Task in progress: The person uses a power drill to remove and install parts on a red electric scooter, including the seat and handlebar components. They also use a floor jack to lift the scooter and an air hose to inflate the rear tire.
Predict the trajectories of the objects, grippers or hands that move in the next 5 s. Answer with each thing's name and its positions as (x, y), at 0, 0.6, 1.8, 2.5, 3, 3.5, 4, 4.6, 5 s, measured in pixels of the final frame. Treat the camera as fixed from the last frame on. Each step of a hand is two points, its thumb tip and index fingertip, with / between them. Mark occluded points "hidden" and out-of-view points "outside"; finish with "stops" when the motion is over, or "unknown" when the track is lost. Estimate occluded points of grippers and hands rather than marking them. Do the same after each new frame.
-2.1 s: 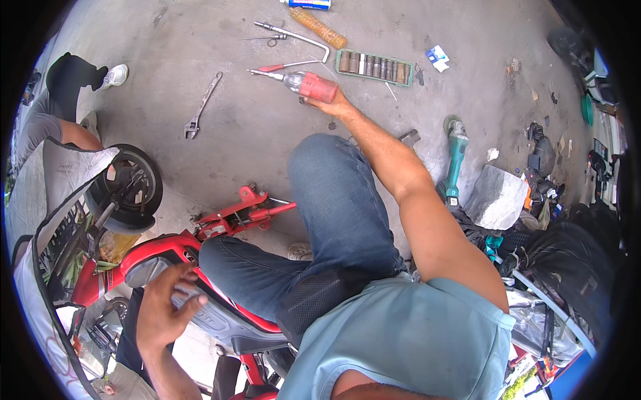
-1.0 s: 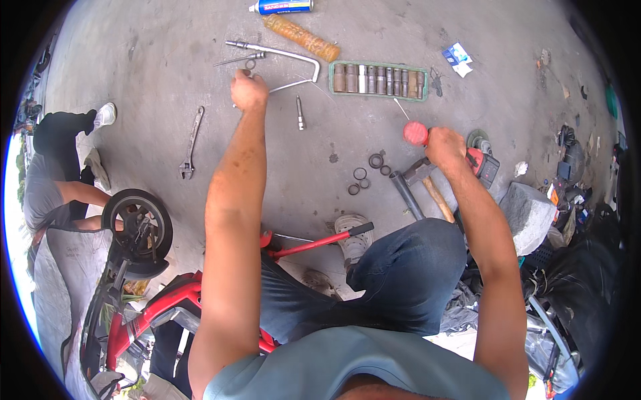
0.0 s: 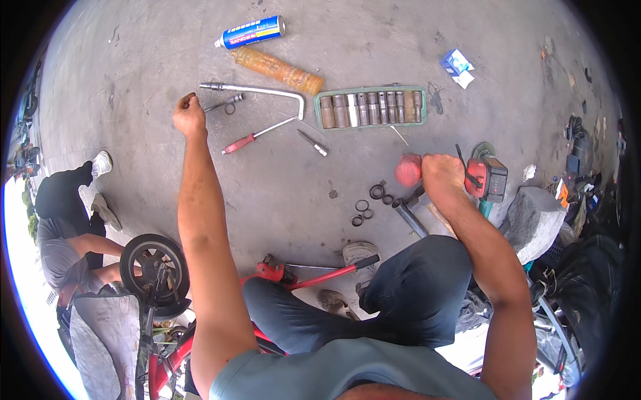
red cordless impact drill: (441, 173) (429, 165) outside (532, 283) (536, 184) (371, 248) outside outside outside
long drill bit with adapter: (226, 102) (221, 110) outside (541, 29) (439, 1) (166, 249) (218, 396) outside outside
left hand: (194, 101)/(194, 97) (224, 102)/(221, 114) outside (307, 79)/(296, 77) (310, 71)/(308, 68) (164, 261)/(173, 250) (183, 390)/(185, 389) outside outside
right hand: (435, 172)/(432, 170) (423, 165)/(419, 164) outside (502, 247)/(530, 220) (504, 156)/(513, 132) (328, 252)/(281, 202) outside/(240, 394) outside outside

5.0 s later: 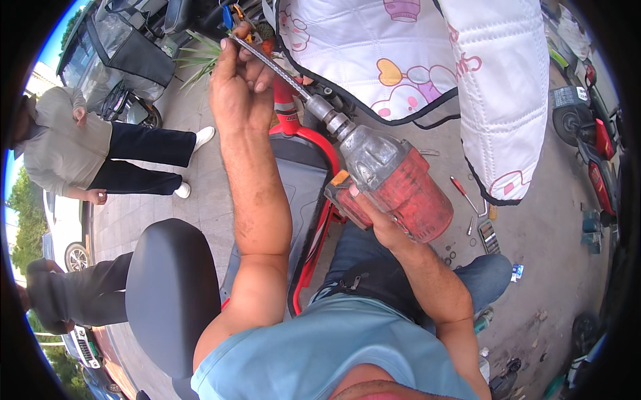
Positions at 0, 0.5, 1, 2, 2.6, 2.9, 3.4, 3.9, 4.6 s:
red cordless impact drill: (393, 182) (360, 99) (374, 65) (406, 28) (388, 44) (390, 25) (386, 31) (381, 73) (514, 285)
long drill bit with adapter: (282, 76) (250, 27) (250, 11) hidden (246, 4) (247, 3) (249, 1) (261, 15) (503, 197)
left hand: (221, 43)/(247, 28) (210, 15)/(213, 19) (205, 19)/(197, 25) (207, 17)/(199, 17) (206, 19)/(200, 18) (206, 18)/(199, 18) (209, 18)/(202, 18) (210, 11)/(201, 13) (425, 193)/(420, 196)
right hand: (350, 196)/(357, 174) (324, 124)/(329, 111) (336, 88)/(345, 87) (368, 41)/(367, 39) (348, 66)/(348, 58) (367, 34)/(371, 5) (359, 55)/(366, 40) (347, 109)/(358, 70) (494, 281)/(506, 273)

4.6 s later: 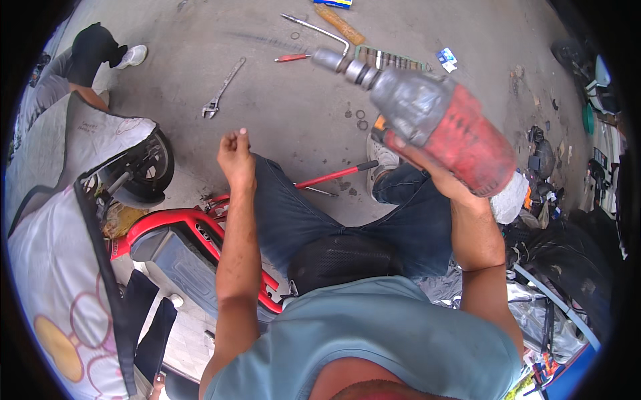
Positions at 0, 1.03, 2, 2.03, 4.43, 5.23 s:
red cordless impact drill: (441, 125) (506, 64) (512, 63) (512, 64) hidden hidden
long drill bit with adapter: (285, 47) (461, 1) hidden hidden hidden hidden
yellowish plastic bottle: (340, 25) (381, 33) (384, 28) (384, 28) (384, 28) hidden
left hand: (243, 130)/(243, 137) (377, 34)/(371, 21) outside outside unknown
right hand: (404, 147)/(409, 122) (477, 58)/(483, 52) (487, 55)/(488, 47) (488, 55)/(489, 47) unknown

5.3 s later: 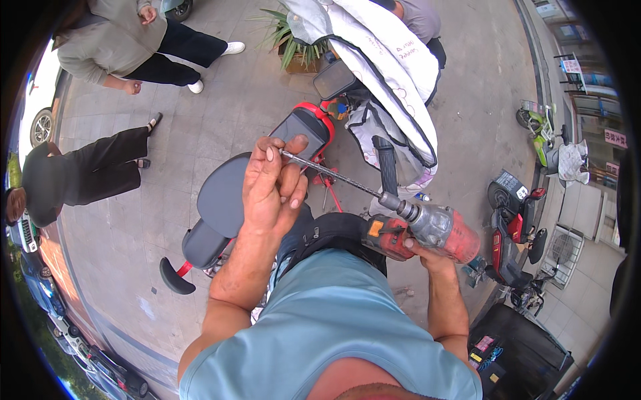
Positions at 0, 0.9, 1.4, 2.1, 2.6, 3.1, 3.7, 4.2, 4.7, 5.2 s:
red cordless impact drill: (436, 232) outside outside (324, 6) (331, 18) (329, 27) (329, 19) (332, 21) (334, 23) (338, 22)
long drill bit with adapter: (340, 178) (204, 60) (270, 45) (336, 41) (345, 60) (340, 64) (341, 64) (343, 67) (347, 69) (350, 75)
small silver screw: (280, 151) hidden hidden hidden hidden hidden hidden (329, 77) (329, 77) hidden
left hand: (267, 149)/(283, 144) (249, 85)/(253, 85) (335, 75)/(335, 77) (346, 67)/(346, 69) (342, 83)/(341, 85) (343, 88)/(342, 88) (343, 91)/(343, 86) (345, 98)/(345, 86) stops
right hand: (404, 243)/(413, 221) (212, 4)/outside unknown

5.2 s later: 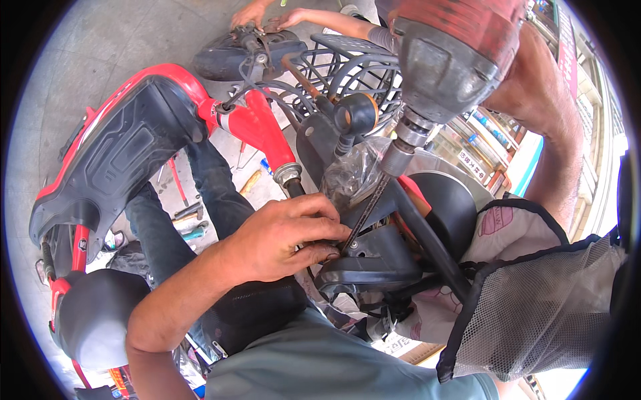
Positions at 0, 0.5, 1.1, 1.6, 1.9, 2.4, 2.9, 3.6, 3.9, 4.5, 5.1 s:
red cordless impact drill: (453, 55) (457, 58) (438, 58) (389, 98) (440, 83) (485, 100) (464, 250) hidden (499, 380) (354, 295) (257, 226)
long drill bit with adapter: (371, 208) (379, 193) (372, 197) (359, 208) (367, 213) (377, 218) (345, 228) (487, 326) (500, 334) (379, 266) (282, 215)
left hand: (330, 251)/(342, 235) (347, 239)/(351, 230) (346, 244)/(347, 233) (321, 252)/(342, 235) (311, 254)/(346, 229) (314, 251)/(344, 234) (315, 244)/(338, 213) unknown
right hand: (466, 85)/(465, 20) (481, 49)/(477, 3) (459, 58)/(451, 2) (432, 40)/outside (469, 70)/(468, 2) (454, 80)/(455, 20) (425, 50)/outside unknown

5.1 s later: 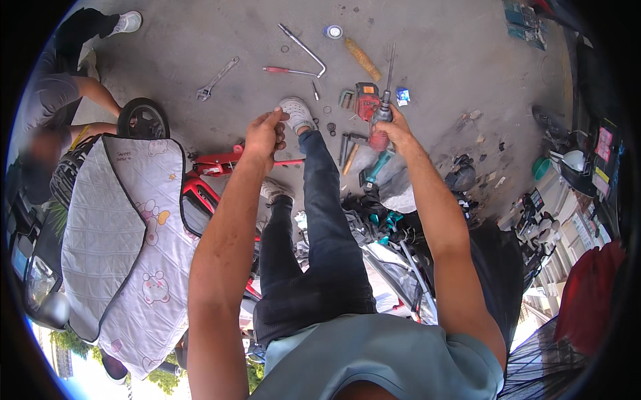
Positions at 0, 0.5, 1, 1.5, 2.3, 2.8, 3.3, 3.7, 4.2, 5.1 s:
red cordless impact drill: (377, 118) (409, 90) (413, 79) (408, 86) stops
long drill bit with adapter: (391, 68) (426, 52) (425, 48) (405, 66) stops
red jack handle with black grip: (286, 163) (286, 163) (286, 163) (286, 163) (295, 155) (267, 150) (277, 156) (272, 152) (282, 154) (253, 113)
thin steel rod: hidden (265, 159) (265, 159) (265, 159) (265, 159) (265, 159) (265, 159) (265, 159) (265, 159) (253, 92)
left hand: (279, 110)/(285, 119) (255, 174)/(256, 167) (223, 164)/(222, 158) (175, 204)/(175, 201) (171, 199)/(173, 199) (170, 201)/(171, 201) (173, 198)/(173, 198) stops
right hand: (374, 127)/(375, 108) (410, 87)/(414, 79) (422, 74)/(424, 70) (261, 117)/(253, 107) (274, 146)/(283, 144) (266, 143)/(273, 137) (274, 151)/(286, 144) (270, 148)/(283, 143) (274, 156)/(272, 151) (265, 103)/(268, 98)

